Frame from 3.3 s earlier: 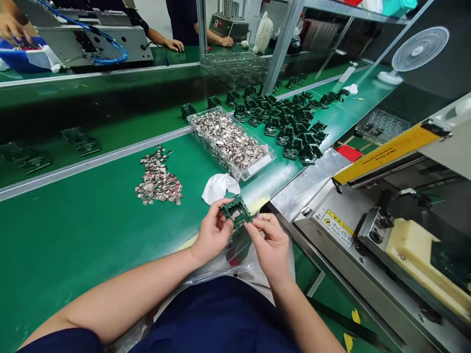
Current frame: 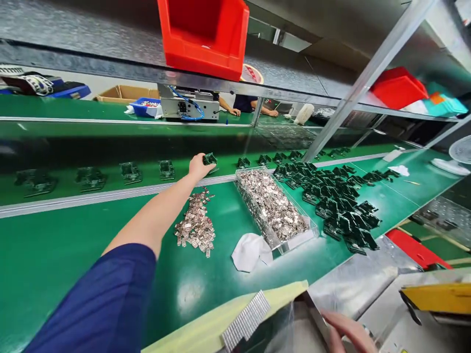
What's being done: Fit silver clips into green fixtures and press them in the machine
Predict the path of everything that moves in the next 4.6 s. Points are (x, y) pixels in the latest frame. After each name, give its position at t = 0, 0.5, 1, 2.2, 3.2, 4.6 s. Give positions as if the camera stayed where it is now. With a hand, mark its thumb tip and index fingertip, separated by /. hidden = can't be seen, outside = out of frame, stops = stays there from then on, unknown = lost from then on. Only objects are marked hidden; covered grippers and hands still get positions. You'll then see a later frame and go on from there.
green plastic fixture: (210, 159) (222, 165) stops
green plastic fixture: (167, 170) (167, 170) (162, 167) (237, 278) (274, 298) (276, 307)
small silver clip: hidden (207, 194) (217, 208) (243, 284) hidden hidden
left hand: (215, 166)/(208, 156) (164, 184)/(148, 167) (172, 179)/(160, 161) (234, 285)/(230, 265) (276, 303)/(260, 277) (268, 310)/(267, 287)

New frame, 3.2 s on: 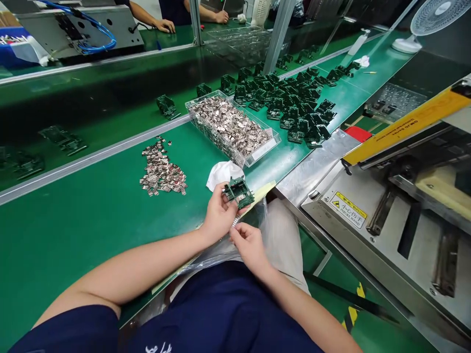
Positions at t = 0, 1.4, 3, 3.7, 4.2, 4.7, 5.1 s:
green plastic fixture: hidden (470, 227) outside (317, 221) (292, 191) (150, 109) (158, 108)
green plastic fixture: (238, 192) (245, 199) outside outside stops
left hand: (245, 197)/(232, 188) (241, 205)/(239, 191) outside (315, 234)/(327, 213) (280, 205)/(294, 176) (155, 110)/(138, 101) (106, 145)/(71, 134)
right hand: (230, 228)/(231, 240) (249, 201)/(248, 205) outside unknown

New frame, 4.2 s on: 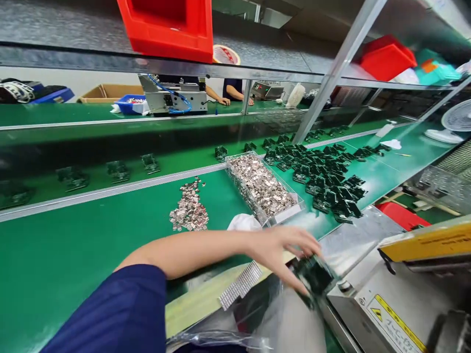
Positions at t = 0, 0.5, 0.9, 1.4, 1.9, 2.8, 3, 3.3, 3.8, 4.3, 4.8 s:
green plastic fixture: (315, 277) (194, 154) (205, 155) stops
green plastic fixture: (150, 164) (150, 164) (150, 164) (149, 161) (189, 199) (233, 260) (231, 259) (236, 272) (265, 264) (267, 264) (265, 270)
small silver clip: hidden hidden (199, 187) (205, 193) (229, 236) (240, 267) hidden hidden hidden hidden hidden
left hand: (300, 293)/(317, 261) (200, 158)/(191, 150) (156, 177)/(139, 165) (163, 173)/(142, 156) (200, 210)/(189, 193) (230, 266)/(228, 251) (231, 265)/(228, 250) (236, 273)/(233, 259) (265, 268)/(252, 249) (267, 269)/(255, 249) (260, 275)/(256, 256)

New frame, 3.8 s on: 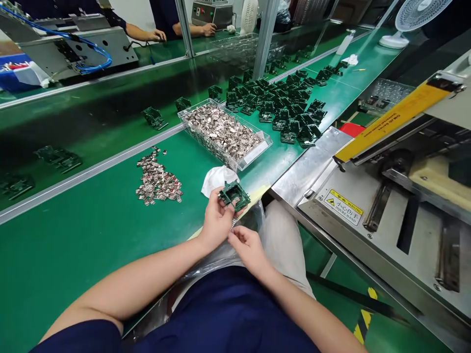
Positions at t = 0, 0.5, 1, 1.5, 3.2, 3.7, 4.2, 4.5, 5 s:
green plastic fixture: hidden hidden outside outside outside (303, 198) (136, 120) (147, 120) (147, 120)
green plastic fixture: (235, 195) (238, 196) (238, 202) (242, 205) hidden hidden hidden hidden hidden
green plastic fixture: (58, 158) (58, 158) (58, 158) (58, 158) (58, 158) (58, 158) (58, 158) (58, 158) (79, 143)
small silver clip: hidden hidden hidden hidden hidden hidden hidden (155, 151) (171, 162)
left hand: (239, 200)/(227, 191) (243, 201)/(231, 191) (237, 208)/(232, 195) (237, 214)/(235, 199) (314, 231)/(330, 209) (291, 210)/(309, 187) (141, 120)/(121, 112) (104, 155)/(89, 152) (103, 153)/(70, 142)
right hand: (230, 230)/(230, 240) (227, 236)/(230, 246) (252, 217)/(247, 220) (243, 206)/(249, 215) unknown

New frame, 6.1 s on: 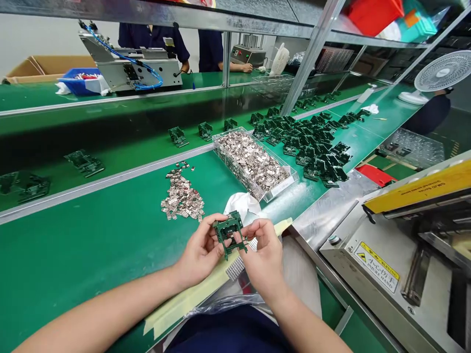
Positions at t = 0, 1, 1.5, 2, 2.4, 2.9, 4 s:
green plastic fixture: (230, 233) (233, 243) (248, 257) (270, 273) (261, 231) (265, 229) (346, 295)
left hand: (230, 242)/(227, 220) (230, 244)/(228, 230) (246, 256)/(241, 239) (269, 273)/(259, 252) (270, 238)/(252, 224) (269, 236)/(257, 222) (332, 295)/(342, 269)
right hand: (238, 234)/(249, 234) (240, 238)/(249, 242) (253, 254)/(261, 259) (272, 271)/(284, 277) (251, 269)/(247, 277) (244, 276)/(249, 292) (342, 320)/(369, 283)

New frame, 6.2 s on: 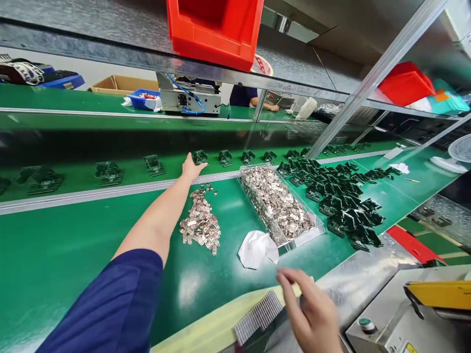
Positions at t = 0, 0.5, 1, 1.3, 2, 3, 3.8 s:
green plastic fixture: (153, 165) (153, 165) (201, 203) (258, 275) (277, 303) (288, 334) (302, 304)
small silver clip: hidden (207, 190) (244, 242) (267, 285) (269, 302) hidden hidden
left hand: (204, 164)/(193, 156) (164, 178)/(141, 160) (207, 218)/(198, 200) (253, 287)/(250, 256) (262, 300)/(261, 275) (274, 323)/(267, 295) (293, 302)/(277, 276)
right hand: (269, 264)/(261, 262) (206, 187)/(206, 194) (245, 242)/(243, 243) (269, 285)/(269, 281) (270, 302)/(264, 308) (283, 323)/(286, 316) (256, 333)/outside

